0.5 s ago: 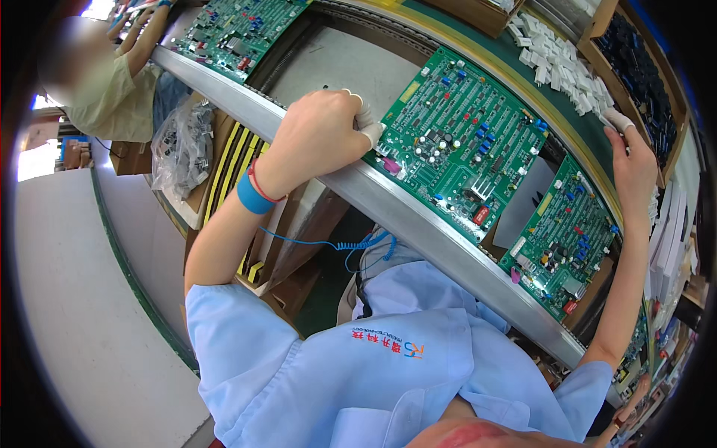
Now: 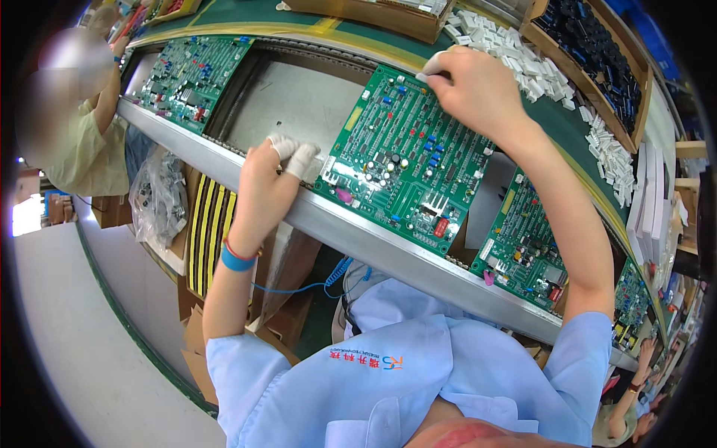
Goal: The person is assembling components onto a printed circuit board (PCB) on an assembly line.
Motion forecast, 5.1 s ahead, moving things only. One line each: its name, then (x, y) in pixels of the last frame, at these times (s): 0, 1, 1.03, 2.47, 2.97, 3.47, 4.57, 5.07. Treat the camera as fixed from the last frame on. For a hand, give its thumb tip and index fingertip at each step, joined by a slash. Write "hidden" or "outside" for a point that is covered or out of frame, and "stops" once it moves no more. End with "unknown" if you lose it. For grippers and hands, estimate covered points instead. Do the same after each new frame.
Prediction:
white plastic connector: (423, 77) (439, 94) stops
black block component: hidden hidden hidden (529, 255) (527, 247) (513, 255) stops
black block component: hidden hidden hidden (542, 263) hidden hidden (587, 252) (588, 251)
left hand: (309, 155)/(306, 157) (250, 132)/(263, 130) (247, 123)/(261, 120) unknown
right hand: (435, 76)/(433, 74) (665, 184)/(671, 174) (666, 194)/(673, 184) (534, 267)/(539, 251) (514, 264)/(523, 260) (522, 261)/(528, 260) (583, 260)/(590, 238) (584, 260)/(590, 238)

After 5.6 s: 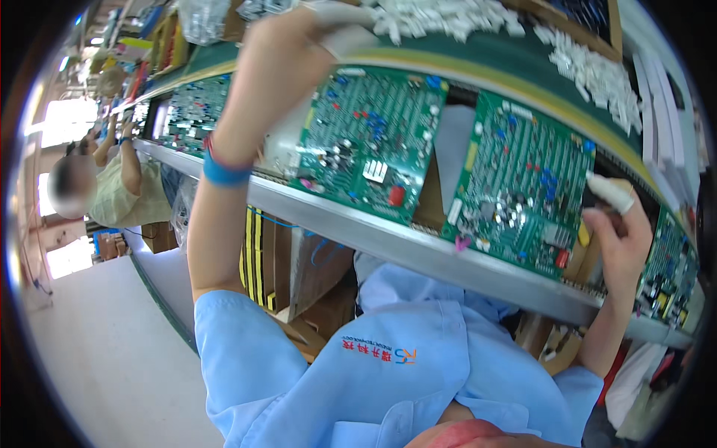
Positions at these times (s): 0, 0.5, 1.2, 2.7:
black block component: (590, 198) (515, 152) (324, 151) (321, 160)
left hand: (359, 64)/(371, 35) outside (230, 57)/(229, 49) (297, 166)/(300, 152)
right hand: (587, 214)/(592, 182) (515, 166)/(503, 130) (329, 158)/(323, 147) (462, 125)/(446, 101)

